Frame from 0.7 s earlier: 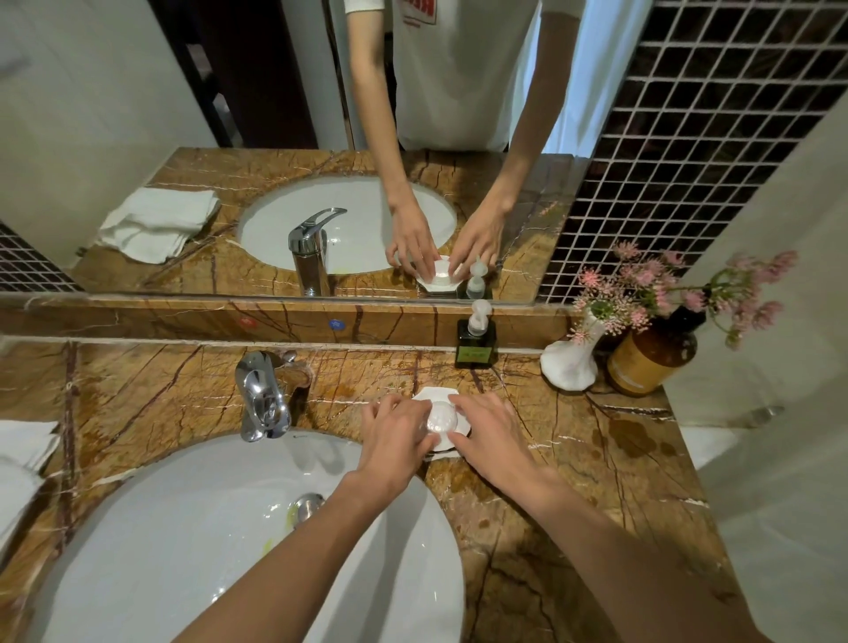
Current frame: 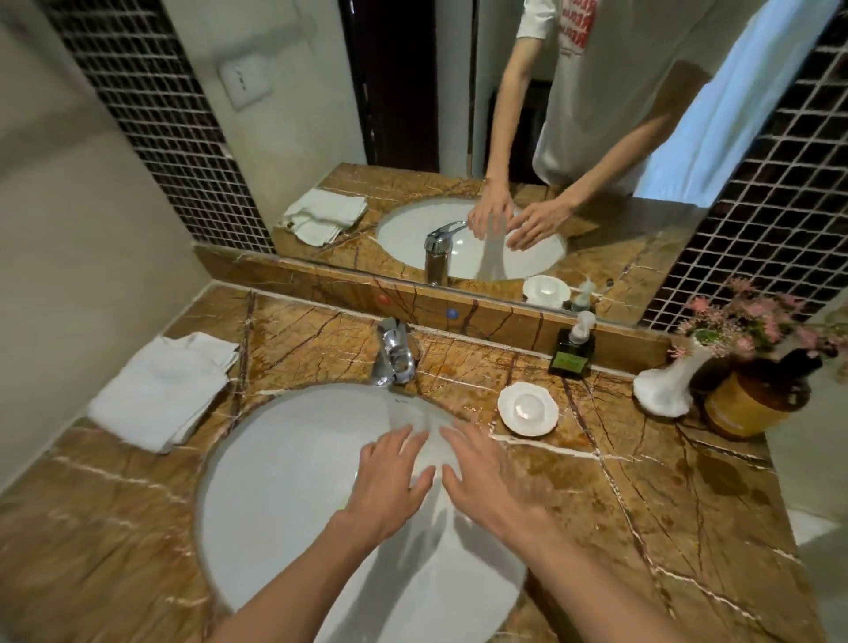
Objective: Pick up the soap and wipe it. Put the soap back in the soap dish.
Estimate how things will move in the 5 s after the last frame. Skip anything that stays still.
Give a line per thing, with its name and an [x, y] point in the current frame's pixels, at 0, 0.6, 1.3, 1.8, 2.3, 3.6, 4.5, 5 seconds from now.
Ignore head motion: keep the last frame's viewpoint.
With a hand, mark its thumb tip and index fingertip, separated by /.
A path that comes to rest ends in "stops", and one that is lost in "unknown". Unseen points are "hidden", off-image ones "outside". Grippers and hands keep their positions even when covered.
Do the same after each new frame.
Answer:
folded white towel: [164, 388] [164, 388] [164, 388] [182, 406] [178, 409] [176, 405] [179, 413] [167, 405]
left hand: [430, 461]/[424, 425] [168, 516]/[165, 476] [103, 430]/[98, 407] [121, 387]/[108, 374] [115, 380]/[137, 338] [131, 360]/[138, 327] [156, 392]/[157, 366] [138, 430]/[133, 408]
right hand: [442, 463]/[439, 426] [222, 508]/[227, 459] [152, 403]/[162, 375] [164, 375]/[187, 358] [156, 368]/[135, 350] [190, 358]/[178, 351] [164, 374]/[184, 351] [151, 393]/[159, 366]

